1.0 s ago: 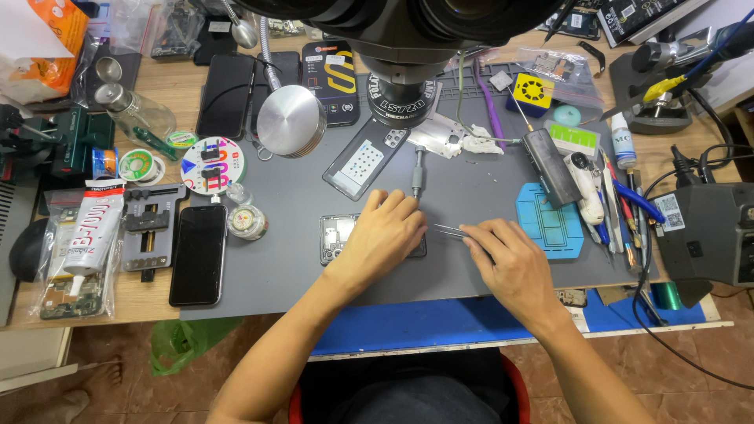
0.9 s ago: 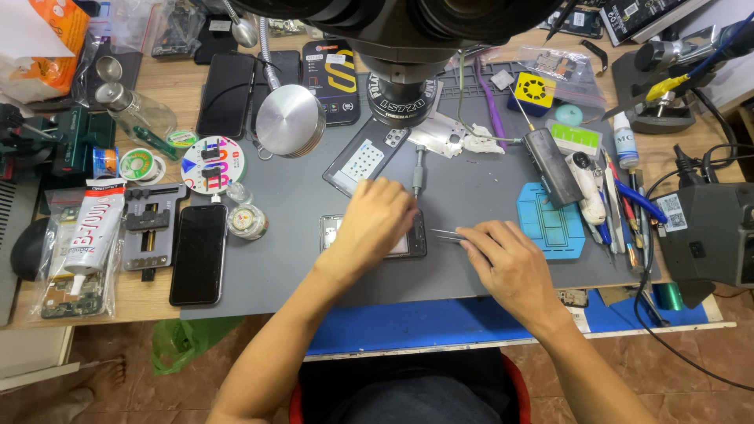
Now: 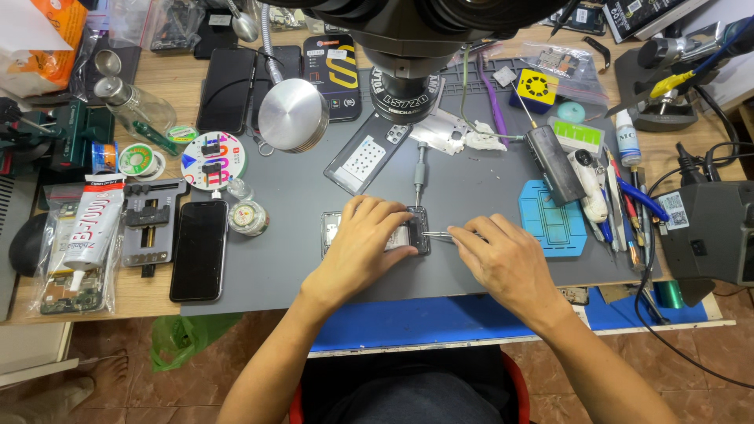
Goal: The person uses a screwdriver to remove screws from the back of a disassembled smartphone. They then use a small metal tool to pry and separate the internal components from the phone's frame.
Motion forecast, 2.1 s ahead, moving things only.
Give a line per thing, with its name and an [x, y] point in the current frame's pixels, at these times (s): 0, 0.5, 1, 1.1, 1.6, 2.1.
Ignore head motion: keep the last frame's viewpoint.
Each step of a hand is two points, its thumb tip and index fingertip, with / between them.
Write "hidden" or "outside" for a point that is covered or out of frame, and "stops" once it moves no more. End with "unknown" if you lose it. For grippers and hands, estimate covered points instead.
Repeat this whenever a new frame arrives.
metal tweezers: [449, 237] [446, 241] [476, 212] [482, 212] [517, 214] [517, 214]
gray precision screwdriver: [419, 172] [419, 172] [419, 172] [419, 172] [449, 187] [446, 211]
left hand: [411, 251]/[411, 217] [411, 254]/[410, 214] [409, 254]/[408, 220] [411, 255]/[409, 222] [418, 256]/[405, 231] [418, 255]/[405, 230]
right hand: [460, 238]/[456, 235] [452, 247]/[454, 246] [479, 217]/[483, 207] [459, 201]/[468, 188] [451, 193]/[468, 140] [435, 225]/[449, 187]

